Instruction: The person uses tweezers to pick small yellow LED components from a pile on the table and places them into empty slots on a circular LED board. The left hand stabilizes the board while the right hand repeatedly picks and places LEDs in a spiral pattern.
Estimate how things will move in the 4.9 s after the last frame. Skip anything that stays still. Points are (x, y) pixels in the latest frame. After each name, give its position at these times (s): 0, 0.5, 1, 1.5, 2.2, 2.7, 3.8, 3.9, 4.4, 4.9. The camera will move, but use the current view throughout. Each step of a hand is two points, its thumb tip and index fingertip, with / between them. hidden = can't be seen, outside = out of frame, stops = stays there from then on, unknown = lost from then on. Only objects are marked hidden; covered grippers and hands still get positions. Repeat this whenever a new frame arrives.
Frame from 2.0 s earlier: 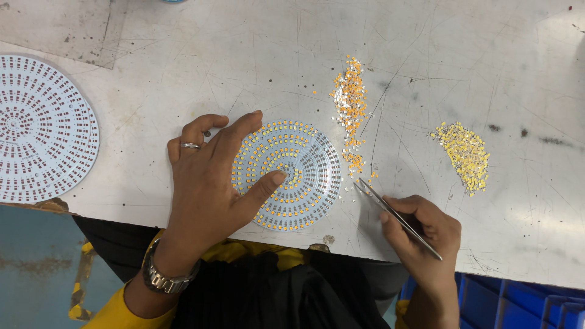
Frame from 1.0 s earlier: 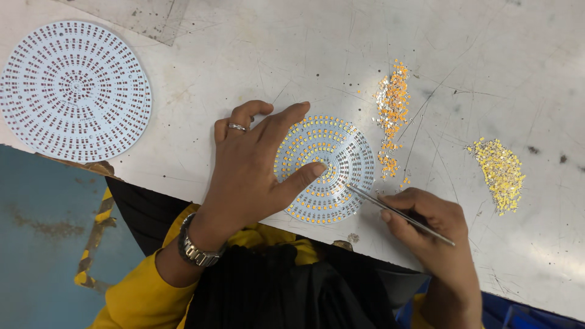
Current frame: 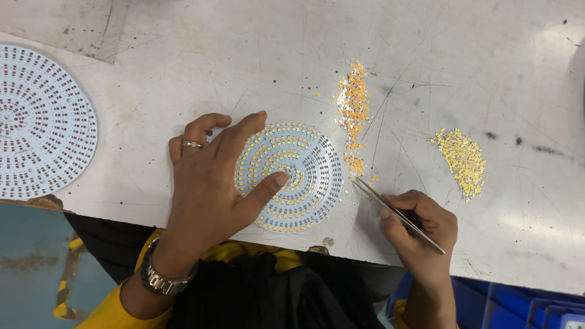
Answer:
metal tweezers: (399, 216) (390, 220) (391, 219) (396, 223) (359, 263) (365, 259) (388, 251) (390, 249) (387, 246) (365, 256)
round circuit board with yellow LEDs: (288, 176) (285, 176) (284, 176) (288, 175) (292, 171) (287, 173) (276, 176) (276, 176) (275, 175) (284, 173)
small yellow LED chip: (352, 179) (343, 185) (345, 184) (347, 187) (323, 214) hidden hidden hidden hidden hidden
small yellow LED chip: hidden hidden hidden hidden hidden hidden (352, 198) (352, 198) (349, 200) (323, 211)
left hand: (286, 178)/(260, 117) (284, 179)/(258, 119) (284, 178)/(256, 118) (284, 174)/(258, 116) (292, 172)/(263, 110) (284, 171)/(258, 112) (272, 176)/(244, 119) (272, 175)/(244, 118) (272, 175)/(244, 118) (283, 170)/(255, 111)
right hand: (383, 207)/(389, 201) (374, 214)/(380, 204) (375, 213)/(380, 203) (380, 215)/(385, 206) (345, 247)/(357, 248) (350, 248)/(360, 244) (372, 238)/(381, 235) (375, 237)/(381, 233) (373, 235)/(381, 230) (349, 243)/(358, 239)

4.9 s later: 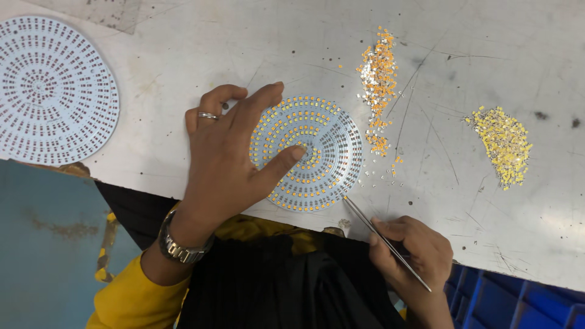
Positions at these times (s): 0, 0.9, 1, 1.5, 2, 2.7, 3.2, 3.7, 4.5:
metal tweezers: (388, 244) (433, 230) (429, 228) (426, 228) (388, 237) (434, 217) (437, 214) (400, 229) (439, 212)
small yellow LED chip: hidden hidden (386, 176) (387, 178) (339, 196) hidden hidden hidden hidden
small yellow LED chip: hidden hidden hidden hidden hidden hidden (394, 167) (347, 192) hidden
left hand: (304, 151)/(277, 87) (297, 155)/(270, 95) (295, 157)/(269, 96) (295, 156)/(268, 97) (302, 153)/(277, 90) (294, 159)/(268, 102) (296, 158)/(270, 100) (305, 155)/(280, 93) (302, 159)/(277, 99)
right hand: (370, 230)/(380, 226) (419, 219)/(424, 212) (414, 217)/(420, 210) (410, 214)/(418, 208) (370, 229)/(377, 222) (418, 206)/(423, 200) (420, 204)/(426, 196) (381, 224)/(385, 214) (421, 202)/(428, 195)

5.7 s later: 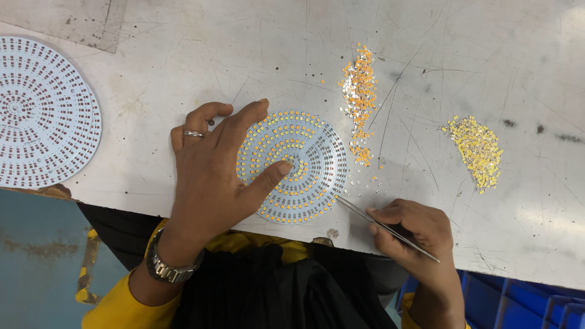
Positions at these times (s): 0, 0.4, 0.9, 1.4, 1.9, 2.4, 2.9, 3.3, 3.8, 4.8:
metal tweezers: (388, 228) (419, 218) (419, 221) (418, 219) (397, 223) (411, 220) (415, 217) (414, 216) (415, 217) (426, 227)
small yellow LED chip: hidden (373, 179) (373, 179) (374, 178) (343, 191) hidden hidden hidden hidden hidden
right hand: (370, 227)/(374, 215) (404, 208)/(409, 200) (402, 211)/(408, 205) (403, 208)/(408, 202) (379, 220)/(382, 209) (392, 217)/(397, 208) (400, 210)/(405, 202) (398, 208)/(404, 201) (398, 209)/(404, 202) (408, 224)/(411, 217)

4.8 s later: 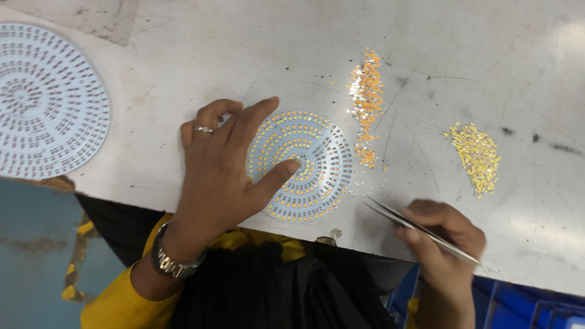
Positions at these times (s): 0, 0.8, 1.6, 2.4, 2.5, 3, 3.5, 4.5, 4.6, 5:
metal tweezers: (423, 230) (372, 185) (431, 235) (409, 223) (406, 220) (354, 226) (361, 216) (401, 216) (394, 221) (396, 217)
round circuit board with yellow LEDs: (299, 165) (279, 119) (272, 152) (264, 160) (264, 160) (280, 155) (286, 158) (282, 168) stops
small yellow LED chip: hidden hidden hidden (372, 173) (373, 174) (310, 183) (316, 174) hidden hidden hidden
left hand: (297, 166)/(271, 103) (276, 66)/(248, 18) (241, 111)/(215, 56) (241, 150)/(205, 90) (240, 148)/(204, 90) (271, 146)/(235, 81) (283, 153)/(246, 84) (276, 156)/(243, 86) stops
right hand: (406, 227)/(408, 220) (375, 185)/(367, 191) (418, 222)/(423, 216) (395, 212)/(400, 204) (394, 210)/(400, 201) (337, 214)/(344, 209) (346, 206)/(352, 200) (388, 205)/(392, 199) (379, 211)/(384, 202) (383, 207)/(388, 199)

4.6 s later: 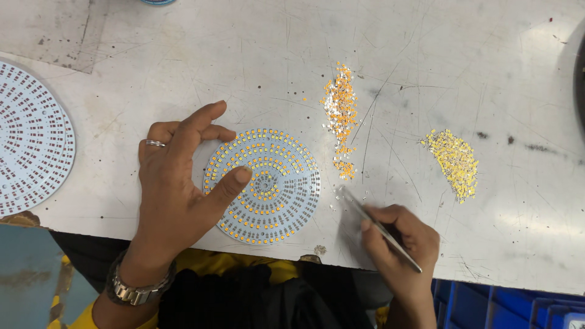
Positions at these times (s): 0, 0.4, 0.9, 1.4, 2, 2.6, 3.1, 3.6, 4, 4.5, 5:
metal tweezers: (382, 229) (383, 225) (379, 228) (348, 231) (398, 218) (390, 217) (392, 217) (434, 240) (412, 273) (378, 294) (399, 267)
round circuit board with yellow LEDs: (261, 186) (261, 185) (264, 184) (265, 183) (263, 185) (261, 185) (261, 185) (262, 183) (263, 174) stops
small yellow LED chip: hidden (345, 180) (336, 186) (301, 196) hidden hidden hidden hidden hidden hidden hidden
left hand: (255, 174)/(218, 107) (255, 174)/(218, 107) (261, 169)/(225, 104) (271, 168)/(234, 102) (258, 172)/(223, 108) (258, 173)/(221, 107) (256, 173)/(221, 107) (256, 164)/(224, 109) (338, 266)/(352, 247) (312, 315)/(296, 309) (313, 253)/(318, 242)
right hand: (367, 220)/(371, 211) (369, 215)/(375, 207) (363, 217)/(367, 210) (329, 225)/(335, 216) (385, 208)/(387, 200) (376, 208)/(380, 198) (379, 207)/(383, 197) (420, 221)/(432, 219) (398, 267)/(395, 255) (366, 283)/(357, 284) (400, 265)/(384, 249)

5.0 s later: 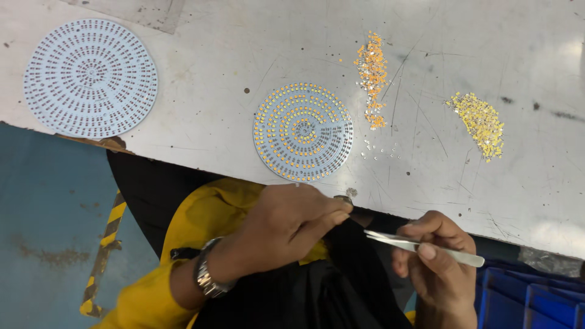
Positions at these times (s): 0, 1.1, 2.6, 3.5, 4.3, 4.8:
metal tweezers: (424, 248) (460, 217) (416, 236) (426, 214) (434, 211) (428, 211)
round circuit board with yellow LEDs: (303, 132) (303, 132) (312, 157) stops
left hand: (342, 219)/(346, 209) (264, 147)/(259, 137) (299, 154)/(278, 104) (307, 148)/(284, 100) (301, 152)/(278, 107) (301, 154)/(279, 106)
right hand: (426, 245)/(409, 232) (445, 206)/(450, 203) (397, 223)/(402, 216) (403, 201)/(406, 196) (419, 202)/(423, 195) (413, 203)/(419, 199)

